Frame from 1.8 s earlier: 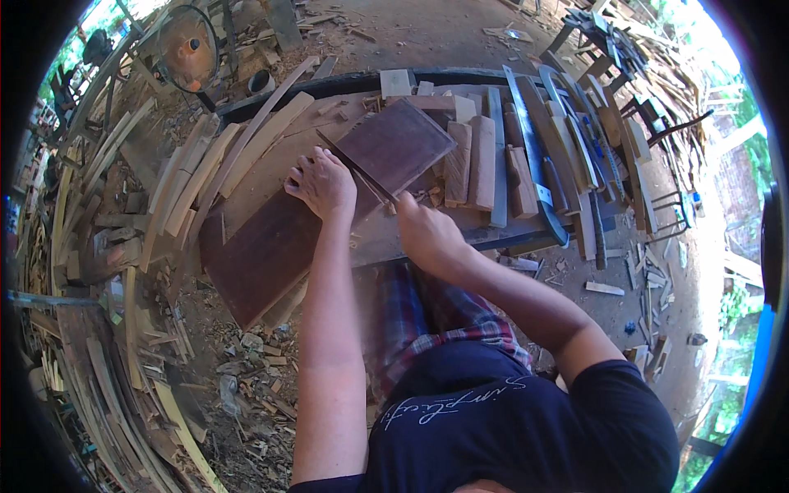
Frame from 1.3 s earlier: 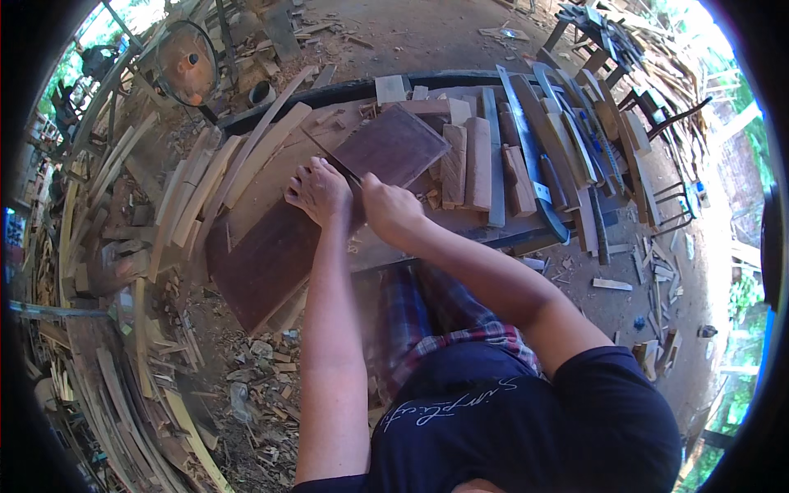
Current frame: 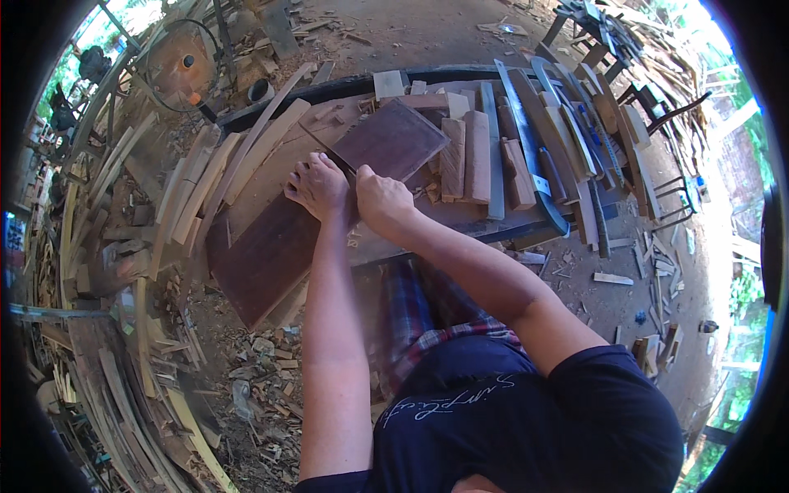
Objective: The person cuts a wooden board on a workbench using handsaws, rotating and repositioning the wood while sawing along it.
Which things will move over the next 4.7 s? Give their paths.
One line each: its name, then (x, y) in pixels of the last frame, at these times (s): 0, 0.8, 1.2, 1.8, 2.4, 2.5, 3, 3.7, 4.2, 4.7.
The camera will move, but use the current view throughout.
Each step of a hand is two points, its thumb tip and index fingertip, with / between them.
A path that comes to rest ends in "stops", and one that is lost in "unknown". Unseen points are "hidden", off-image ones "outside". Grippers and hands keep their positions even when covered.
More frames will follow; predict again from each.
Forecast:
small narrow handsaw: (334, 158) (335, 158) (334, 157) (355, 173) (344, 164) (332, 153) (343, 163) (330, 150) (330, 151) (484, 253)
right hand: (378, 200)/(381, 190) (381, 203)/(382, 193) (378, 200)/(381, 192) (396, 213)/(395, 204) (381, 207)/(383, 198) (376, 200)/(377, 191) (384, 207)/(386, 199) (370, 194)/(370, 185) (363, 188)/(365, 182) (509, 307)/(518, 304)

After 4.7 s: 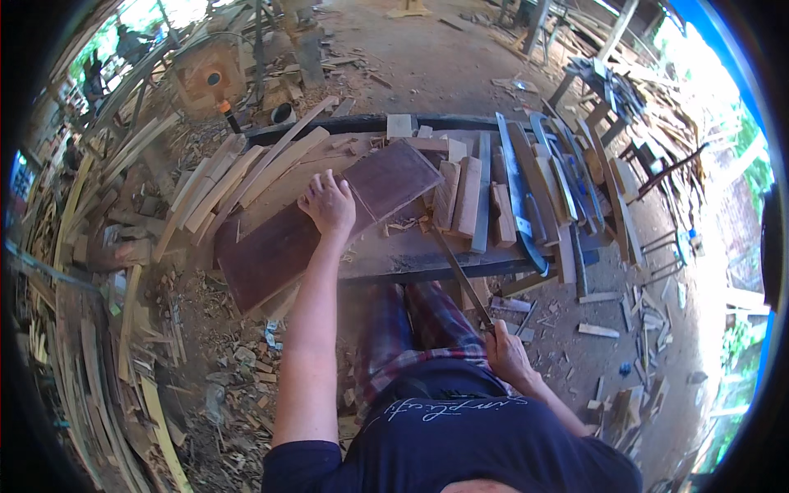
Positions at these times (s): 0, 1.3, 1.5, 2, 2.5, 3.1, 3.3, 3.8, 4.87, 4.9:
dark brown wooden panel board: (328, 222) (303, 181) (315, 200) (318, 213) (322, 214) (318, 215) (318, 218) (331, 214) (325, 225) (325, 226)
small narrow handsaw: (465, 281) (445, 250) (446, 244) (512, 205) (487, 180) (487, 188) stops
large handsaw with black and white handle: (518, 195) (518, 195) (518, 195) (518, 195) (518, 195) (514, 184) (517, 189) (522, 195) (353, 214) (353, 217)
left hand: (343, 182)/(329, 174) (303, 168)/(295, 150) (315, 183)/(314, 169) (303, 187)/(300, 192) (314, 194)/(297, 184) (318, 191)/(302, 184) (318, 191)/(301, 184) (316, 205)/(299, 193) (313, 200)/(305, 205) (314, 200)/(306, 205)
right hand: (484, 333)/(493, 331) (464, 307)/(469, 309) (464, 303)/(469, 305) (513, 243)/(516, 240) (490, 213)/(501, 204) (517, 250)/(525, 228) (519, 241)/(531, 232) (520, 243)/(522, 251) (419, 275)/(420, 278) (417, 276)/(418, 280)

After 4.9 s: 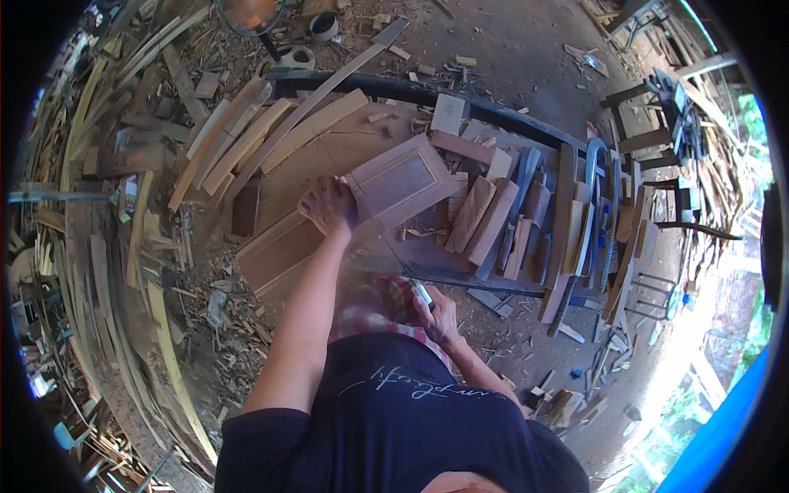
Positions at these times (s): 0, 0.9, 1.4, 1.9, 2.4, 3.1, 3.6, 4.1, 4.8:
large handsaw with black and white handle: (375, 228) (385, 228) (371, 215) (359, 198) (355, 188) (381, 229) (372, 209) (364, 197) (383, 228)
right hand: (418, 297)/(419, 292) (417, 291)/(419, 290) (406, 293)/(413, 286) (403, 289)/(413, 283) (395, 283)/(409, 279) (410, 298)/(420, 297) (405, 280)/(412, 281) (402, 272)/(410, 273) (420, 295)/(426, 300)

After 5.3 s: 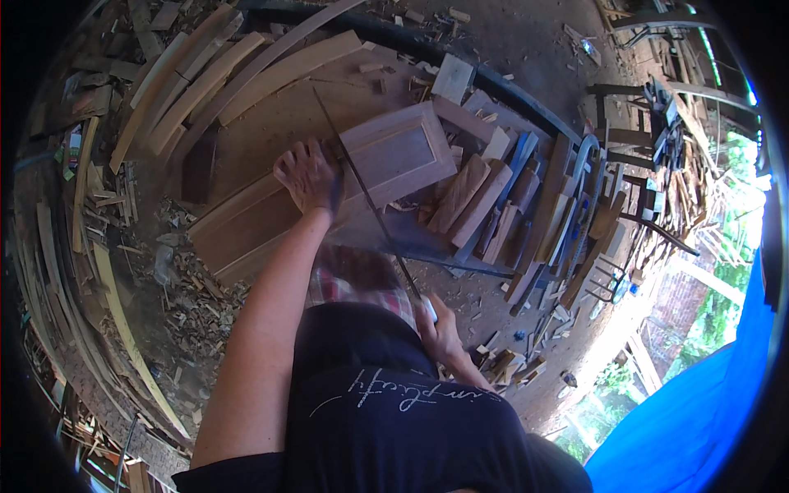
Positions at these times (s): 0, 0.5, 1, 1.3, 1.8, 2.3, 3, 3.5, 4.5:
dark brown wooden panel board: (324, 187) (326, 185) (325, 183) (327, 193) (329, 195) (332, 196) (330, 194) (323, 195) (327, 168)
large handsaw with black and white handle: (374, 210) (372, 202) (361, 181) (347, 164) (369, 205) (371, 201) (356, 186) (366, 186) (373, 173)
left hand: (323, 147)/(317, 148) (322, 145)/(314, 146) (323, 144)/(314, 144) (328, 153)/(320, 152) (328, 160)/(319, 157) (324, 163)/(315, 157) (325, 160)/(316, 154) (333, 157)/(320, 149) (345, 138)/(348, 122)
right hand: (409, 291)/(412, 298) (407, 287)/(407, 292) (397, 266)/(400, 267) (385, 231)/(388, 238) (400, 265)/(410, 278) (422, 289)/(423, 302) (389, 265)/(399, 260) (397, 246)/(406, 257) (384, 245)/(369, 264)

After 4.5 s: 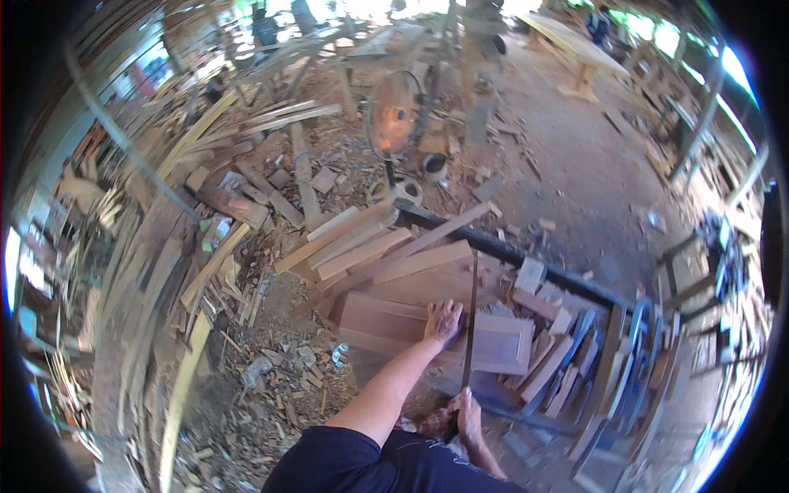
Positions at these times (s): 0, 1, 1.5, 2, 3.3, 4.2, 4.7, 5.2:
large handsaw with black and white handle: (470, 339) (465, 335) (464, 319) (464, 334) (469, 318) (463, 324) stops
left hand: (454, 316)/(458, 306) (458, 316)/(452, 309) (459, 310)/(451, 305) (455, 305)/(443, 311) stops
right hand: (468, 390)/(453, 407) (456, 374)/(449, 388) (453, 364)/(452, 380) (456, 382)/(450, 398) (460, 368)/(455, 385) (451, 373)/(448, 391) (457, 365)/(456, 381) (449, 372)/(451, 385)

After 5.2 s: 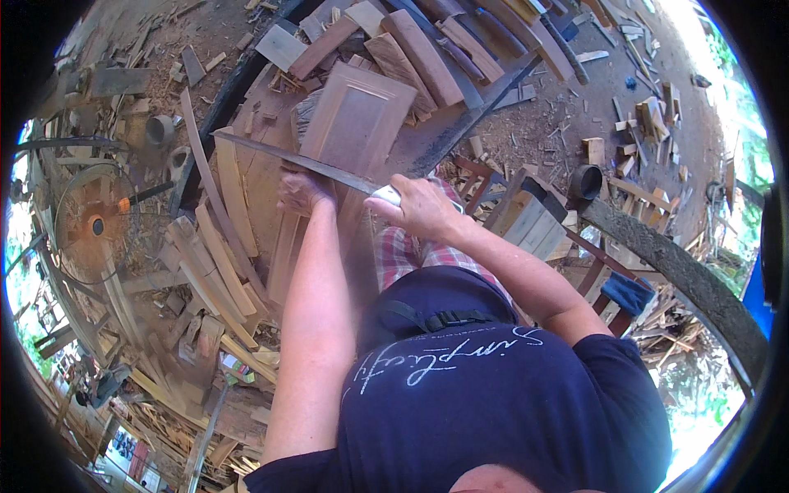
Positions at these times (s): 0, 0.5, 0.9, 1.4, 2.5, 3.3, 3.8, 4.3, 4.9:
dark brown wooden panel board: (330, 182) (328, 180) (323, 190) (332, 187) (333, 186) (325, 197) (326, 196) (327, 198) (331, 190)
large handsaw with black and white handle: (314, 166) (309, 165) (312, 179) (306, 176) (340, 185) (393, 129) (380, 131) (394, 130) (360, 172)
left hand: (295, 159)/(300, 174) (311, 162)/(294, 174) (303, 170)/(292, 183) (298, 172)/(303, 185) (295, 162)/(301, 172) (295, 170)/(290, 163) (349, 197)/(348, 184) (323, 166)/(304, 161) (301, 159)/(295, 160)
right hand: (377, 209)/(397, 201) (366, 203)/(390, 193) (365, 214)/(389, 200) (373, 216)/(397, 208) (393, 227)/(416, 218) (468, 208)/(470, 215) (467, 217)/(460, 228) (464, 198)/(461, 210) (442, 218)/(451, 227)

